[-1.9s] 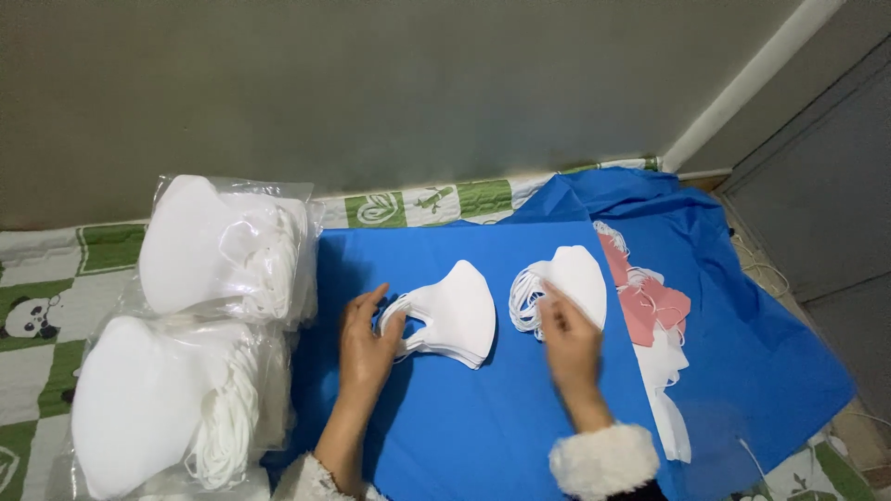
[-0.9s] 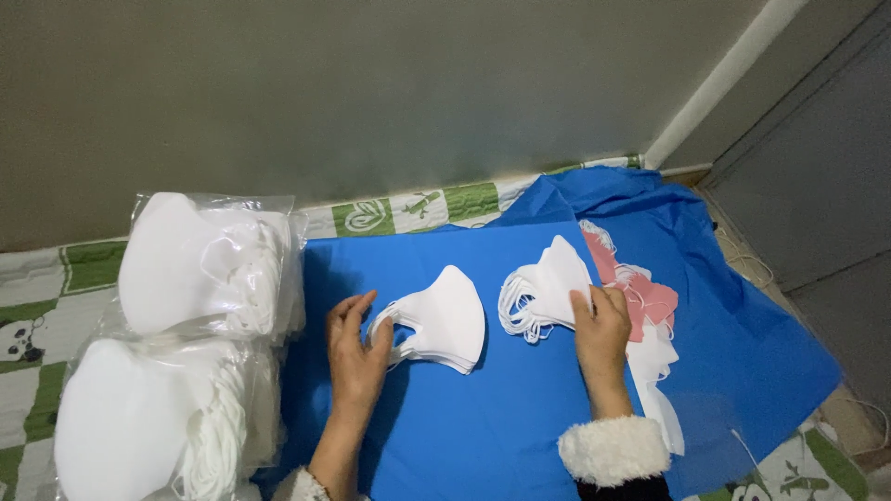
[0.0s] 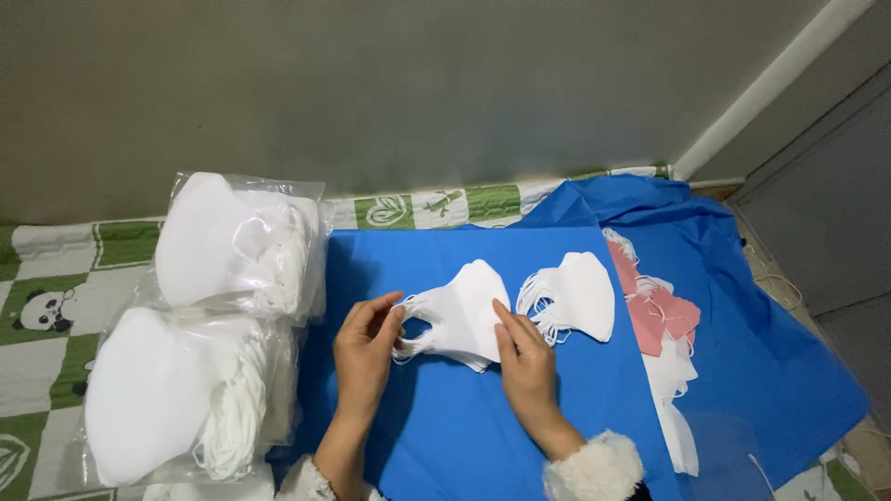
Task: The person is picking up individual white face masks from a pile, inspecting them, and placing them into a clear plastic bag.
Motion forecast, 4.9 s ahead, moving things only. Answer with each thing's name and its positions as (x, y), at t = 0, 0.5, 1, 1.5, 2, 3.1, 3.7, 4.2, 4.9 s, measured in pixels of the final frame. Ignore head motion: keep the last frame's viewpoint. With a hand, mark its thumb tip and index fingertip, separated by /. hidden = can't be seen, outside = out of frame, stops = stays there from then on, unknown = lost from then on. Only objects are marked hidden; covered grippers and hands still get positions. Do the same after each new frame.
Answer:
stack of white face masks: (455, 331) (455, 331) (460, 319) (462, 324) (477, 369) (488, 383) stops
left hand: (403, 313)/(403, 297) (402, 319)/(402, 310) (430, 306)/(403, 287) (465, 326)/(437, 300) (474, 394)/(467, 353) (477, 414)/(471, 365) (479, 395)/(476, 362) (478, 394)/(479, 362) (479, 403)/(469, 363)
right hand: (495, 330)/(494, 302) (486, 333)/(493, 303) (479, 329)/(498, 298) (476, 337)/(504, 295) (487, 399)/(488, 329) (499, 418)/(514, 346) (480, 413)/(493, 339) (478, 417)/(486, 342) (490, 402)/(500, 341)

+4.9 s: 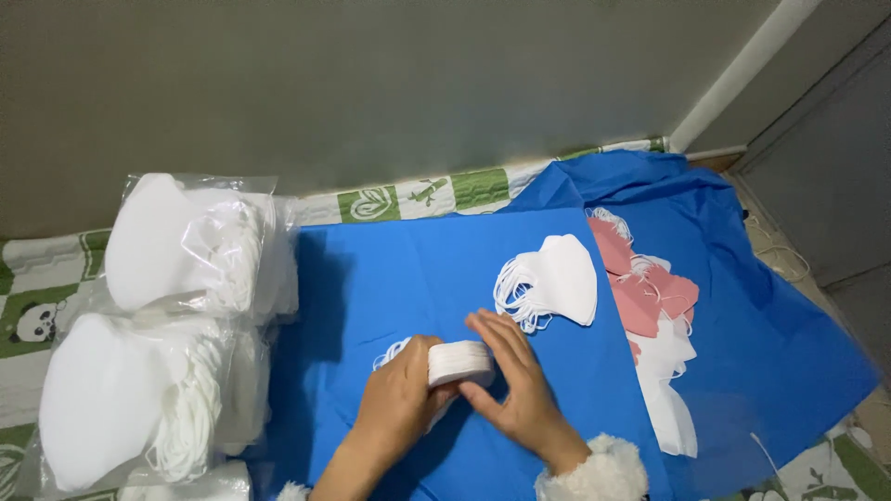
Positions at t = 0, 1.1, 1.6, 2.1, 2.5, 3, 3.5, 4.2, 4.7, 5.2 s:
clear plastic bag: hidden hidden hidden outside (493, 295) (452, 277) (417, 259) stops
left hand: (454, 389)/(441, 350) (415, 371)/(395, 333) (413, 364)/(391, 328) (408, 345)/(387, 305) (438, 346)/(433, 295) (398, 316)/(395, 282) (374, 296)/(371, 294) (395, 307)/(389, 283) (396, 306)/(395, 305) (399, 313)/(398, 309)
right hand: (461, 387)/(469, 326) (701, 417)/(711, 397) unknown

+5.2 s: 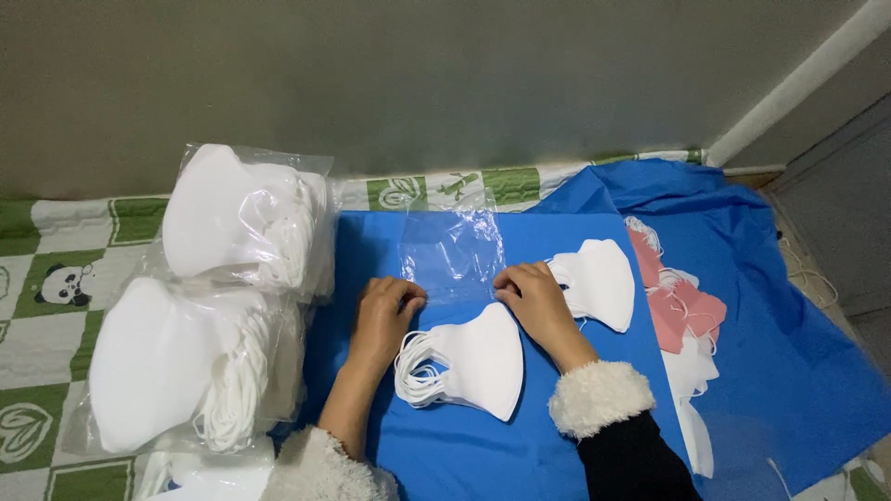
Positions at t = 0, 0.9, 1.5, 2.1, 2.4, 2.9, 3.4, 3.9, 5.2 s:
stack of white face masks: (475, 362) (475, 362) (475, 362) (474, 363) (470, 363) (460, 341) (467, 332) (469, 321) (459, 273)
left hand: (424, 305)/(424, 301) (433, 302)/(417, 297) (423, 298)/(437, 279) (436, 299)/(446, 277) (433, 298)/(445, 282) (444, 295)/(445, 290) (450, 299)/(450, 295) (442, 308)/(449, 295) (405, 285)/(407, 280)
right hand: (498, 298)/(497, 288) (527, 294)/(506, 290) (488, 362)/(528, 304) (488, 369)/(512, 328) (490, 373)/(506, 318) (478, 337)/(469, 307) (482, 324)/(478, 295) (479, 339)/(486, 294) (458, 310)/(427, 268)

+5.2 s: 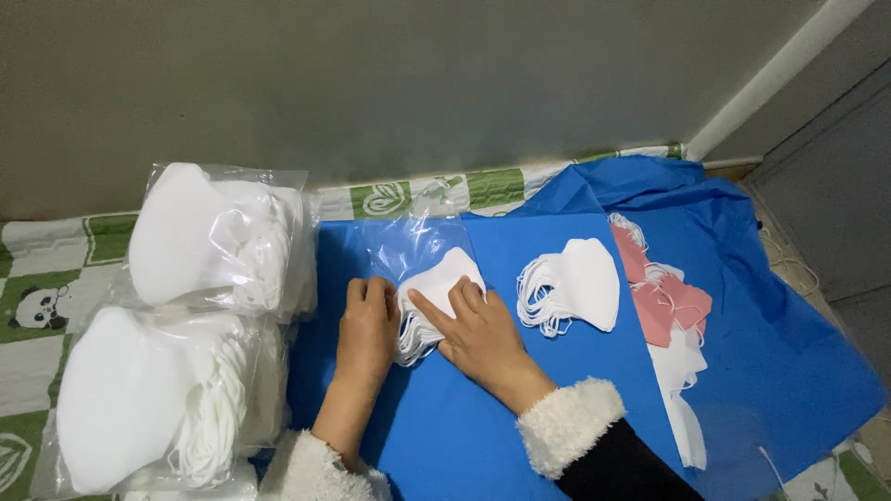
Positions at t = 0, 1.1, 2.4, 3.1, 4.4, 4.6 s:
stack of white face masks: (440, 294) (439, 282) (448, 286) (475, 336) (483, 319) (482, 317)
clear plastic bag: (427, 263) (426, 260) (437, 263) (470, 304) (478, 310) (480, 309)
left hand: (388, 302)/(390, 297) (389, 304)/(390, 300) (462, 336)/(445, 277) (480, 366)/(475, 331) (461, 376)/(458, 350) (444, 398)/(433, 363)
right hand: (444, 326)/(409, 285) (432, 314)/(411, 268) (498, 279)/(493, 260) (530, 362)/(522, 371) (479, 418)/(472, 379) (481, 415)/(471, 371)

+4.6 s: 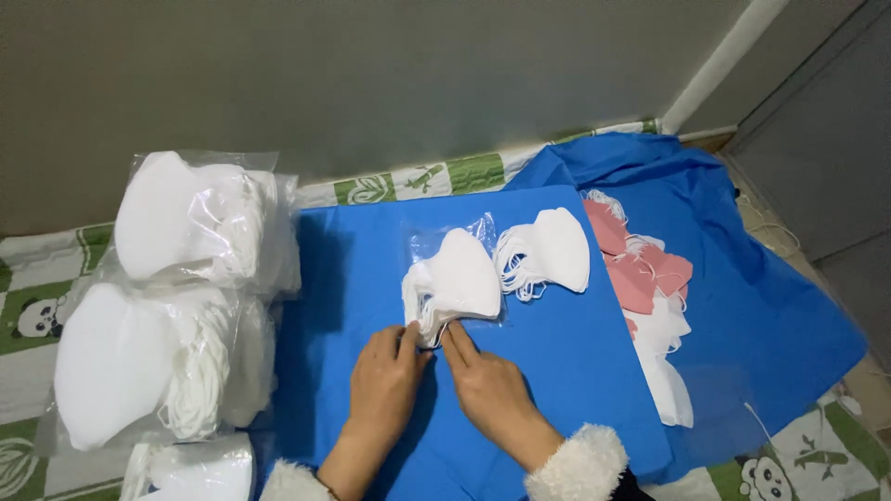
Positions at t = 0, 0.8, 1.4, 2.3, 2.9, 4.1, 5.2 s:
left hand: (426, 357)/(412, 324) (432, 333)/(421, 303) (420, 328)/(426, 304) (415, 322)/(405, 316) (412, 346)/(401, 307) (414, 318)/(415, 320) (474, 351)/(473, 314)
right hand: (461, 369)/(448, 329) (461, 373)/(448, 337) (463, 371)/(447, 334) (467, 305)/(466, 302) (429, 308)/(416, 285) (470, 317)/(456, 296) (512, 344)/(511, 338)

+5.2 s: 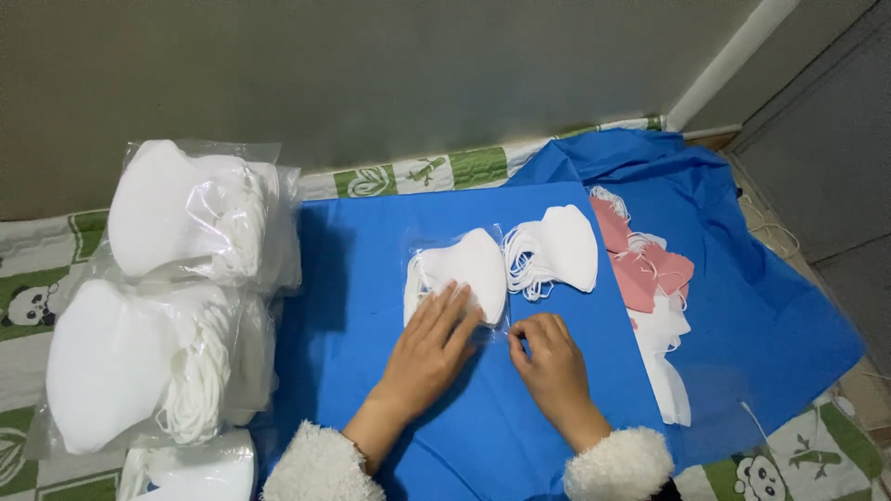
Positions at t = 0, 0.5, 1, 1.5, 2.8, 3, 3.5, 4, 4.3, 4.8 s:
stack of white face masks: (461, 278) (462, 278) (462, 274) (459, 278) (459, 281) (458, 280) (464, 297) (481, 445) (495, 463) (430, 473)
clear plastic bag: (457, 280) (459, 281) (459, 278) (456, 283) (456, 279) (455, 277) (461, 294) (478, 449) (494, 466) (430, 473)
left hand: (476, 346)/(478, 308) (464, 349)/(462, 338) (462, 367)/(455, 364) (410, 348)/(413, 338) (419, 303)/(399, 298) (418, 301)/(396, 283) (405, 328)/(402, 312) (425, 418)/(408, 360) (435, 438)/(408, 377) outside/(382, 447)
right hand: (515, 339)/(515, 333) (511, 360)/(510, 359) (504, 353)/(496, 343) (499, 356)/(492, 344) (494, 316)/(500, 310) (499, 316)/(496, 315) (503, 335)/(509, 332) (544, 420)/(538, 408) (540, 426)/(534, 422) (505, 373)/(492, 345)

